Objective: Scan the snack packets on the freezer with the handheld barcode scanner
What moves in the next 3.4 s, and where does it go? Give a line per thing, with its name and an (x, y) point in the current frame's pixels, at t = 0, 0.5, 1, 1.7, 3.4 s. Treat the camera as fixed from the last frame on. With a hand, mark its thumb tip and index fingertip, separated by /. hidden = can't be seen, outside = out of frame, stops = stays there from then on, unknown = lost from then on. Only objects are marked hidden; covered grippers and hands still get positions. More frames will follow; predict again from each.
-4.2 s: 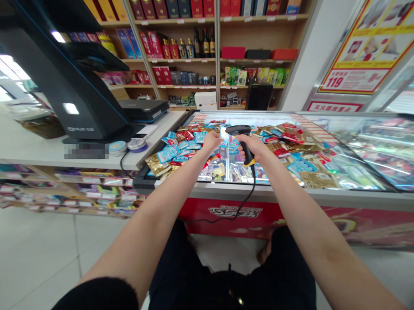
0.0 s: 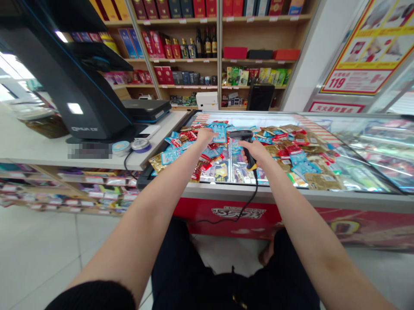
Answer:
black handheld barcode scanner: (244, 140) (315, 136) (293, 137) (264, 138) (232, 143)
light blue snack packet: hidden (277, 132) (304, 161) stops
right hand: (238, 143)/(243, 147) (304, 136)/(308, 141) unknown

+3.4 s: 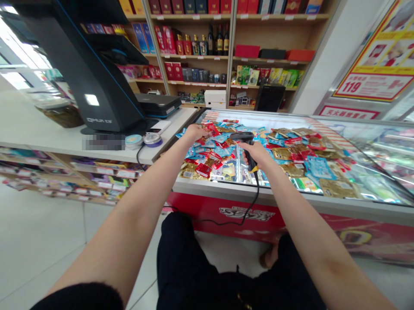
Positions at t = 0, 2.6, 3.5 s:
black handheld barcode scanner: (245, 143) (252, 143) (296, 140)
red snack packet: hidden (224, 123) (259, 129)
left hand: (208, 135)/(204, 135) (224, 129)/(222, 132) (256, 133)/(256, 133)
right hand: (239, 144)/(243, 149) (245, 148)/(250, 151) (286, 140)/(291, 145)

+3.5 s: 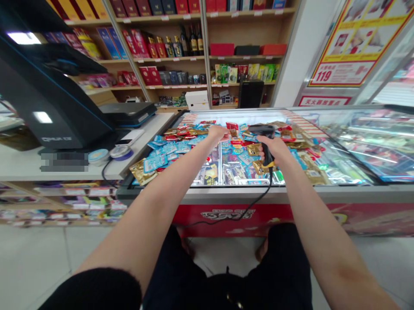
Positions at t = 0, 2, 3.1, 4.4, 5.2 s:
black handheld barcode scanner: (265, 137) (211, 149) (211, 146) (301, 133) (229, 140)
light blue snack packet: hidden (172, 147) (188, 137) (281, 132) (281, 132)
left hand: (229, 133)/(229, 133) (178, 148)/(167, 146) (193, 134)/(183, 134) unknown
right hand: (256, 138)/(261, 143) (206, 151)/(210, 155) (206, 153)/(212, 155) (291, 134)/(295, 138) (223, 145)/(227, 148)

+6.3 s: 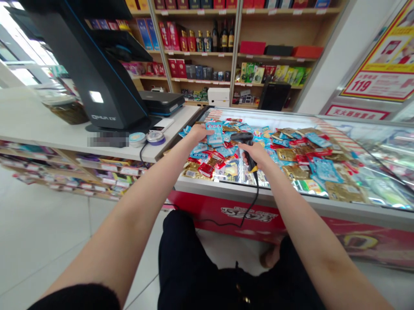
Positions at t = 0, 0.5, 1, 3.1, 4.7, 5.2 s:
black handheld barcode scanner: (245, 143) (252, 142) (254, 143) (291, 139) (249, 145) (246, 142)
light blue snack packet: (214, 133) (228, 132) (230, 132) (305, 137) stops
left hand: (221, 133)/(213, 133) (229, 134)/(226, 134) (233, 133)/(228, 133) (240, 133)/(241, 130) (215, 137)/(212, 132) unknown
right hand: (238, 146)/(243, 149) (245, 148)/(251, 150) (249, 150)/(254, 152) (281, 143)/(287, 146) (241, 150)/(248, 152) (238, 147)/(244, 149)

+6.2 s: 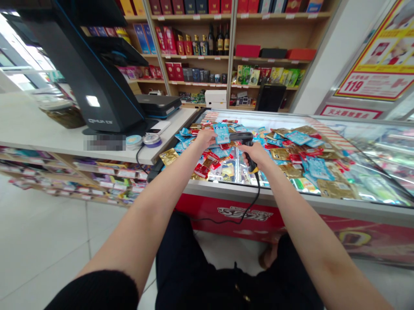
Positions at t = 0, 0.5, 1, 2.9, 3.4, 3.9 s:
black handheld barcode scanner: (245, 142) (301, 139) (319, 140) (233, 141) stops
light blue snack packet: (222, 133) (259, 135) (295, 136) stops
gold snack packet: hidden hidden hidden (195, 134) (213, 129) (218, 129)
right hand: (238, 148)/(243, 151) (291, 140)/(296, 145) (308, 142)/(312, 145) (226, 146)/(231, 149) (225, 147)/(232, 147) (230, 149)/(236, 152)

